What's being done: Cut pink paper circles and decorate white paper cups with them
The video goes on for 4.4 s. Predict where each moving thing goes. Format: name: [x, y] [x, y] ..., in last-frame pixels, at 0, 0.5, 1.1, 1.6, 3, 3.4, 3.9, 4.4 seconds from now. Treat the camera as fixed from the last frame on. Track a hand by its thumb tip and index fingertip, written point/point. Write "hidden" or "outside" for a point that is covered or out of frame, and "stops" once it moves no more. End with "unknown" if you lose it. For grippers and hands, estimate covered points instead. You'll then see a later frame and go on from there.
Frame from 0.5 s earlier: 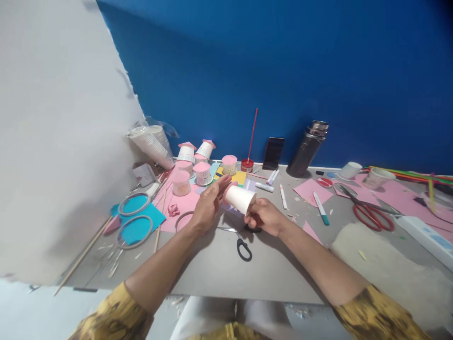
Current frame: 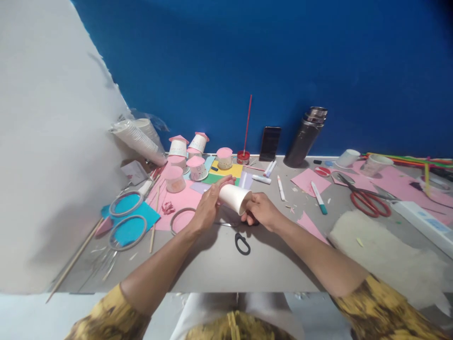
white paper cup with pink circle: [233, 197] [233, 197] [231, 189] [227, 191] [196, 171] [123, 151] [165, 156] [189, 153]
left hand: [217, 182]/[231, 177] [216, 182]/[230, 173] [239, 197]/[231, 183] [233, 199]/[224, 183] [203, 173]/[196, 167] [135, 150]/[106, 143] [171, 157]/[151, 144] [192, 153]/[179, 138]
right hand: [244, 208]/[240, 209] [244, 206]/[239, 210] [248, 199]/[241, 185] [252, 194]/[246, 193] [251, 192]/[247, 189] [251, 194]/[247, 192] [250, 195]/[246, 196] [248, 198]/[245, 200]

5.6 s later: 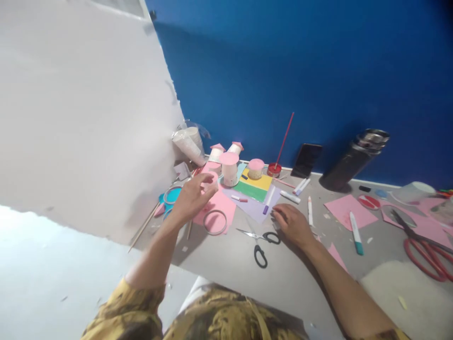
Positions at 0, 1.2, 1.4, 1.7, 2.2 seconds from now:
gray bangle ring: [215, 222] [284, 208] [284, 210] [290, 206] [290, 205]
left hand: [214, 190]/[215, 180] [243, 229]/[244, 229] [248, 222]/[250, 224] [250, 216]/[250, 220] [249, 207]/[253, 206]
right hand: [275, 213]/[272, 213] [294, 206]/[291, 209] [290, 210]/[290, 212] [294, 214]/[292, 214] [291, 213]/[291, 213]

